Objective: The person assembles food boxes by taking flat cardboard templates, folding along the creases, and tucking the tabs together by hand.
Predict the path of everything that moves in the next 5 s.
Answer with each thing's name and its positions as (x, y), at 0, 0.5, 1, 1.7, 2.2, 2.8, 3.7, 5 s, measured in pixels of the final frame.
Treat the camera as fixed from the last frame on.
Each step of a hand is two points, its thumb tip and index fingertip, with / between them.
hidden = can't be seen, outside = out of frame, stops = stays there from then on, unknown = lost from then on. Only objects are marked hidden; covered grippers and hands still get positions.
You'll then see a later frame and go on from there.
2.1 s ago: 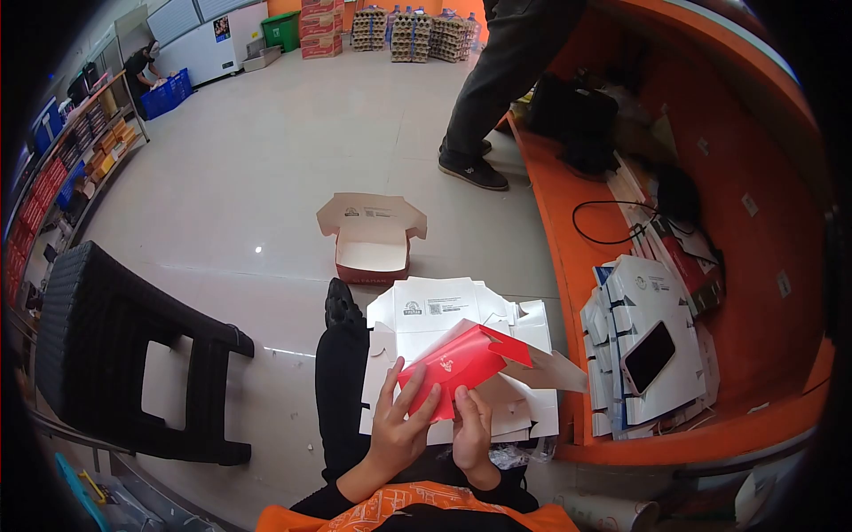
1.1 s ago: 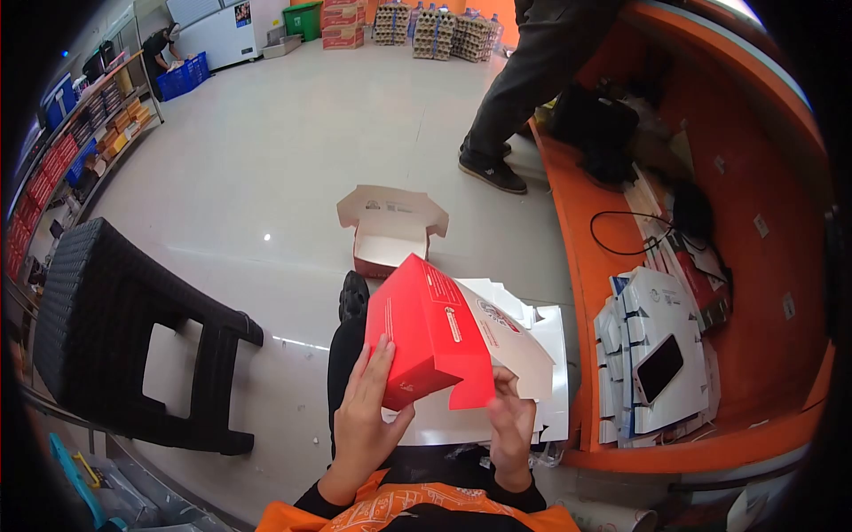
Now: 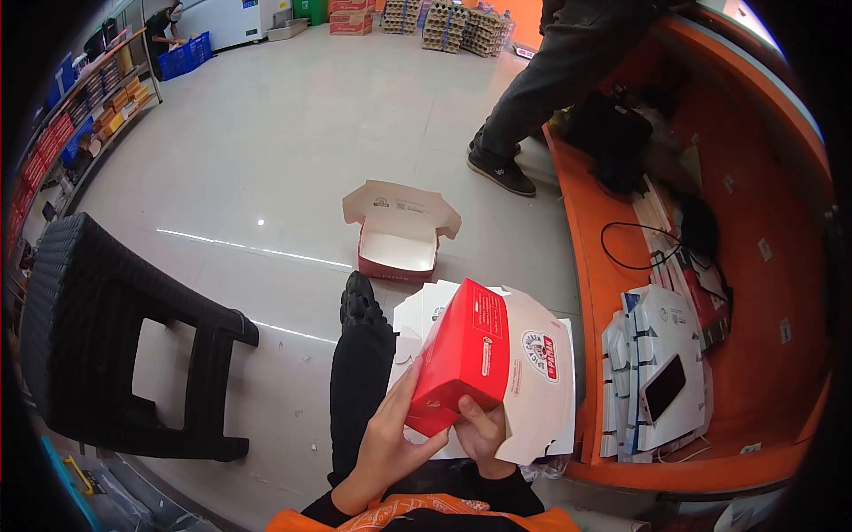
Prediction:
red and white cardboard food box: (477, 356) (412, 177) (417, 169) (412, 164) (411, 166) (406, 175) (447, 174) (463, 184)
left hand: (446, 429)/(418, 361) (380, 246)/(361, 224) (371, 231)/(365, 231) (362, 224)/(356, 216) (363, 222)/(357, 213) (347, 234)/(347, 223) (432, 234)/(422, 231) (422, 241)/(412, 242)
right hand: (463, 399)/(472, 363) (472, 263)/(490, 236) (434, 228)/(454, 219) (436, 224)/(443, 224) (427, 232)/(436, 228) (424, 263)/(429, 251) (425, 271)/(430, 259) (437, 250)/(438, 242)

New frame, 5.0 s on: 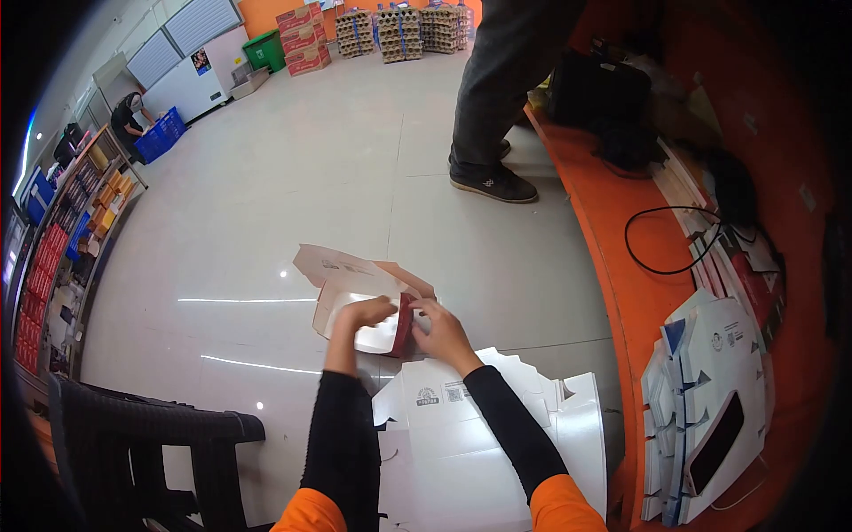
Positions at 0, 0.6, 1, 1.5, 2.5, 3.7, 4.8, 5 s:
red and white cardboard food box: (359, 293) (354, 298) (352, 301) (348, 305) outside stops
red and white cardboard food box: (453, 452) (453, 452) (453, 452) (453, 452) (470, 472) (469, 468) (313, 476) (333, 489)
left hand: (397, 311)/(390, 309) (321, 285)/(322, 292) (321, 288)/(323, 297) (314, 300)/(306, 296) (398, 497)/(376, 478) outside outside/(343, 524) outside/(351, 528)
right hand: (411, 324)/(414, 310) (403, 287)/(411, 294) (403, 289)/(412, 295) (405, 295)/(421, 305) (541, 495)/(556, 500) outside/(529, 506) outside outside

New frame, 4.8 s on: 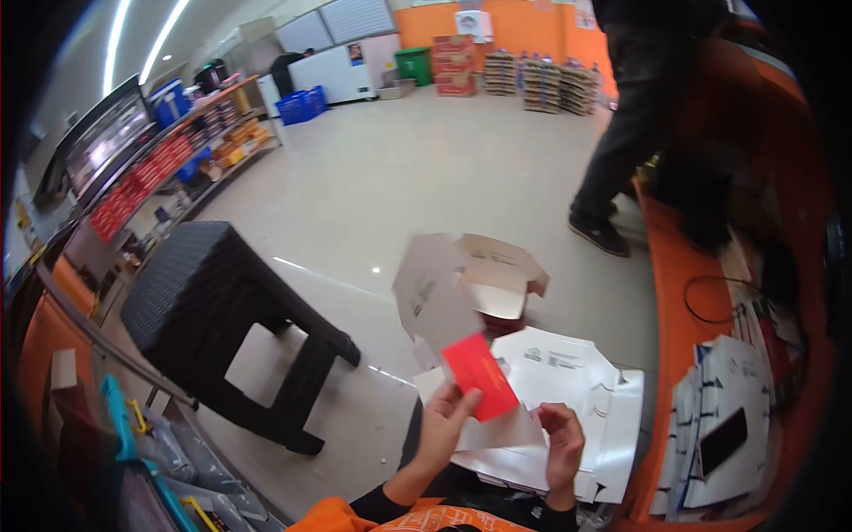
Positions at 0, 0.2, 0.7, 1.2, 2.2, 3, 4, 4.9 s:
red and white cardboard food box: (459, 348) (475, 354) (482, 368) (507, 374) (519, 416) (511, 417) (528, 384) (550, 430)
left hand: (477, 391)/(479, 375) (488, 392)/(490, 371) (514, 432)/(521, 406) (509, 454)/(521, 438) (493, 477)/(508, 466) (489, 482)/(508, 471) (447, 399)/(413, 366) (487, 449)/(510, 417)
right hand: (579, 444)/(541, 406) (510, 449)/(524, 425) (526, 446)/(526, 427) (569, 463)/(555, 424) (529, 467)/(536, 459) (528, 467)/(526, 460) (537, 471)/(555, 438) (519, 432)/(516, 420)

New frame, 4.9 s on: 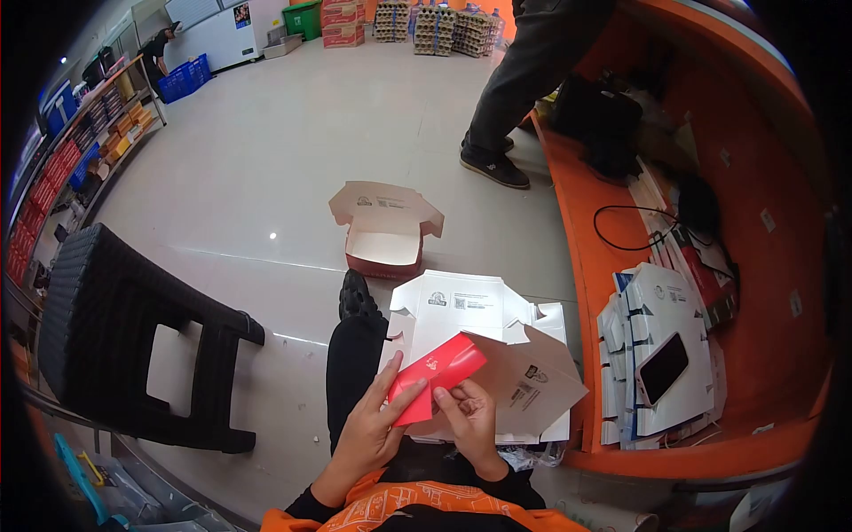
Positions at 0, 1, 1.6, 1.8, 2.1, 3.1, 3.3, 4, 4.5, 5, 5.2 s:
red and white cardboard food box: (473, 380) (473, 368) (441, 347) (436, 341) (431, 350) (382, 204) (389, 186) (381, 202) (386, 211) (378, 217) (378, 218)
left hand: (408, 417)/(423, 380) (424, 413)/(394, 350) (408, 410)/(388, 346) (404, 410)/(381, 346) (400, 410)/(374, 344) (343, 241)/(326, 221) (345, 216)/(354, 216) (340, 233)/(341, 232) (345, 233)/(345, 225) (340, 239)/(340, 229) (340, 239)/(340, 230)
right hand: (438, 393)/(431, 380) (419, 409)/(416, 399) (466, 407)/(467, 381) (440, 395)/(456, 385) (419, 388)/(435, 373) (439, 248)/(464, 223) (421, 221)/(435, 210) (395, 225)/(423, 207) (404, 240)/(426, 226) (412, 255)/(417, 241) (412, 254)/(417, 243)

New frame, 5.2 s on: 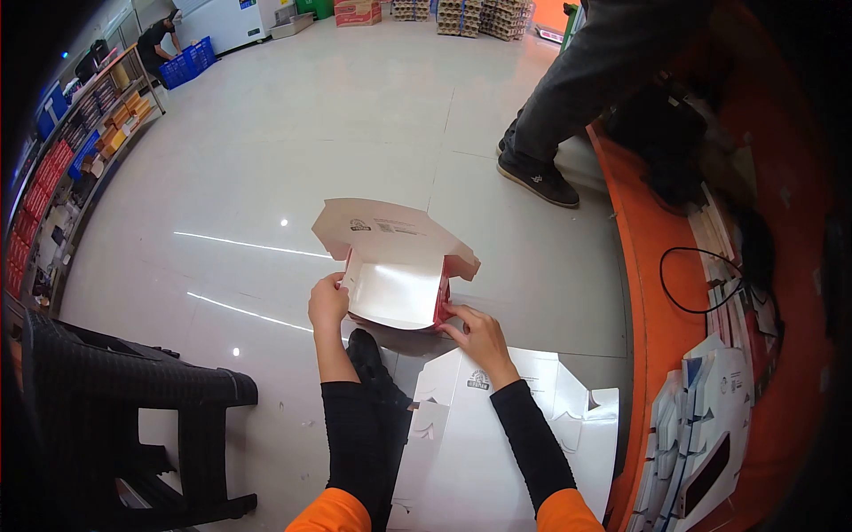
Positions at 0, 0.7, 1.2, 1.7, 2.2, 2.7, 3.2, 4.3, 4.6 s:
red and white cardboard food box: (395, 266) (406, 269) (435, 268) (437, 270) (441, 272) (422, 273) (421, 273) (434, 322) (434, 322)
red and white cardboard food box: (470, 446) (470, 446) (470, 446) (470, 446) (470, 446) (470, 446) (470, 446) (490, 447) (488, 451)
left hand: (343, 290)/(344, 275) (447, 278)/(422, 272) (459, 283)/(447, 283) (463, 283)/(444, 281) (468, 284)/(453, 280) (361, 238)/(353, 249) (363, 245)/(360, 258) (430, 504)/(393, 472) (427, 509)/(411, 501)
right hand: (443, 326)/(450, 309) (446, 333)/(449, 324) (450, 336)/(458, 309) (446, 337)/(462, 301) (445, 339)/(462, 303) (461, 273)/(460, 291) (457, 278)/(450, 301) (540, 502)/(565, 490) (515, 511)/(548, 495)

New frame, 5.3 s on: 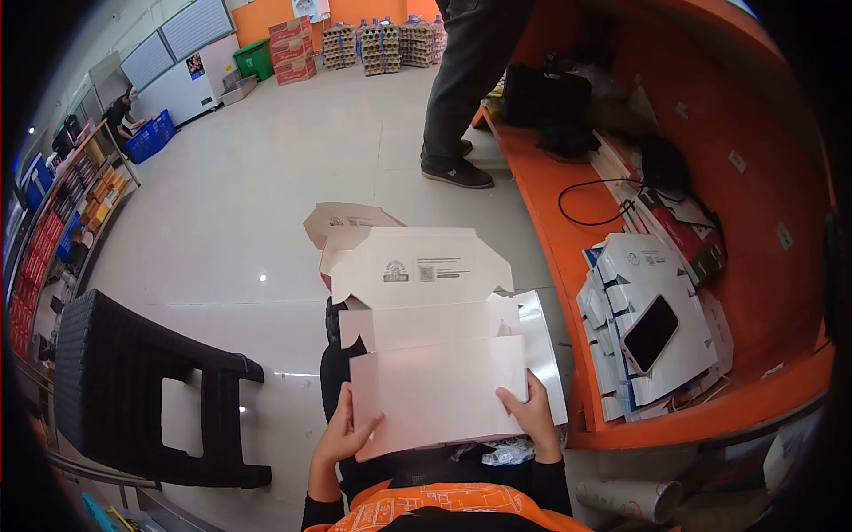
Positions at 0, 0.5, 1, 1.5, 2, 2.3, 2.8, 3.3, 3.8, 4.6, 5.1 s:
red and white cardboard food box: (429, 343) (408, 365) (406, 368) (409, 369) (408, 373) (381, 378) (369, 370) (374, 370) (406, 386) (386, 409) (391, 406)
left hand: (379, 412)/(365, 393) (381, 412)/(373, 399) (363, 406)/(373, 413) (370, 400)/(366, 393) (423, 417)/(412, 392) (399, 388)/(396, 375) (411, 402)/(408, 378) (436, 416)/(436, 390) (384, 431)/(396, 408) (388, 463)/(405, 442) (379, 464)/(383, 436)
right hand: (497, 391)/(500, 381) (482, 398)/(468, 389) (463, 414)/(447, 404) (447, 390)/(447, 403) (431, 396)/(434, 416) (485, 371)/(442, 383) (447, 424)/(432, 407) (434, 420)/(434, 391) (450, 365)/(442, 340) (414, 442)/(414, 435) (411, 449)/(409, 440)

